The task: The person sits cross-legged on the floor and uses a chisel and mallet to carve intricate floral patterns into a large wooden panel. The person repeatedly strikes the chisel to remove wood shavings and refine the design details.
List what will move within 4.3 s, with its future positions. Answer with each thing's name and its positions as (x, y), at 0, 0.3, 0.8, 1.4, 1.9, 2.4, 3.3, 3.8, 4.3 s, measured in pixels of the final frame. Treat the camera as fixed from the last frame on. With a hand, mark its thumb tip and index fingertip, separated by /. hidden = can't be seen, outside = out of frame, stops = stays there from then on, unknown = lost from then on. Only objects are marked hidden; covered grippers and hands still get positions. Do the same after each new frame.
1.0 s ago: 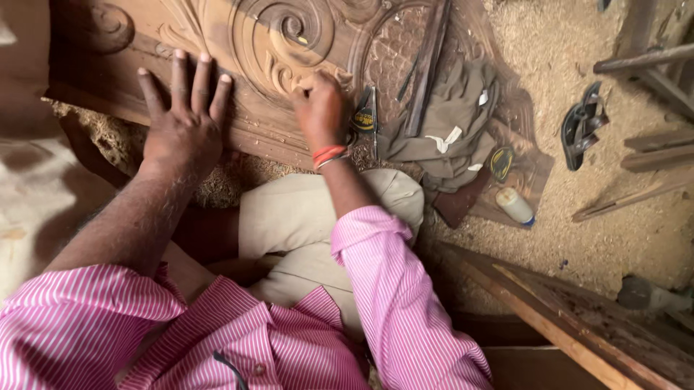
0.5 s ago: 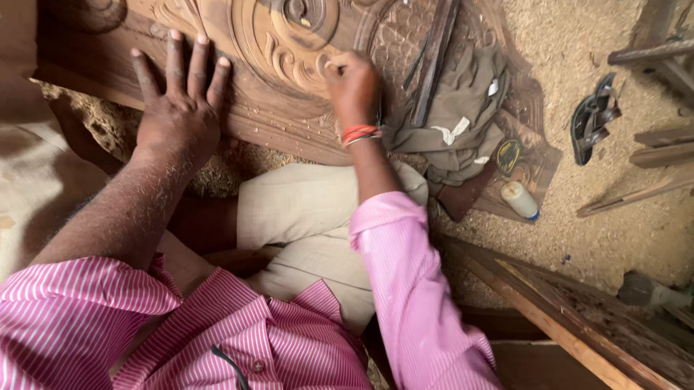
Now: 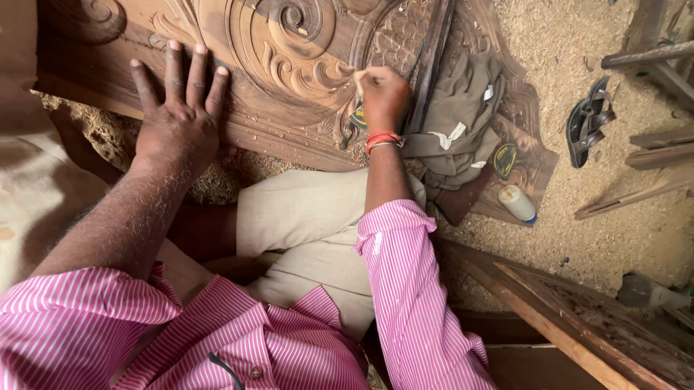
small folded piece of sandpaper: (359, 79) (344, 63) (343, 65) (322, 70) (349, 29) (347, 25) (343, 46) (352, 21) (348, 36)
left hand: (216, 118)/(226, 63) (216, 116)/(228, 60) (218, 116)/(230, 62) (235, 126)/(232, 60) (241, 137)/(231, 64) stops
right hand: (360, 71)/(362, 66) (353, 61)/(353, 60) (354, 62)/(352, 61) (333, 70)/(336, 70) (352, 26)/(355, 23) (353, 13)/(353, 24) (348, 39)/(344, 47) (350, 38)/(352, 28) (351, 48)/(349, 45)

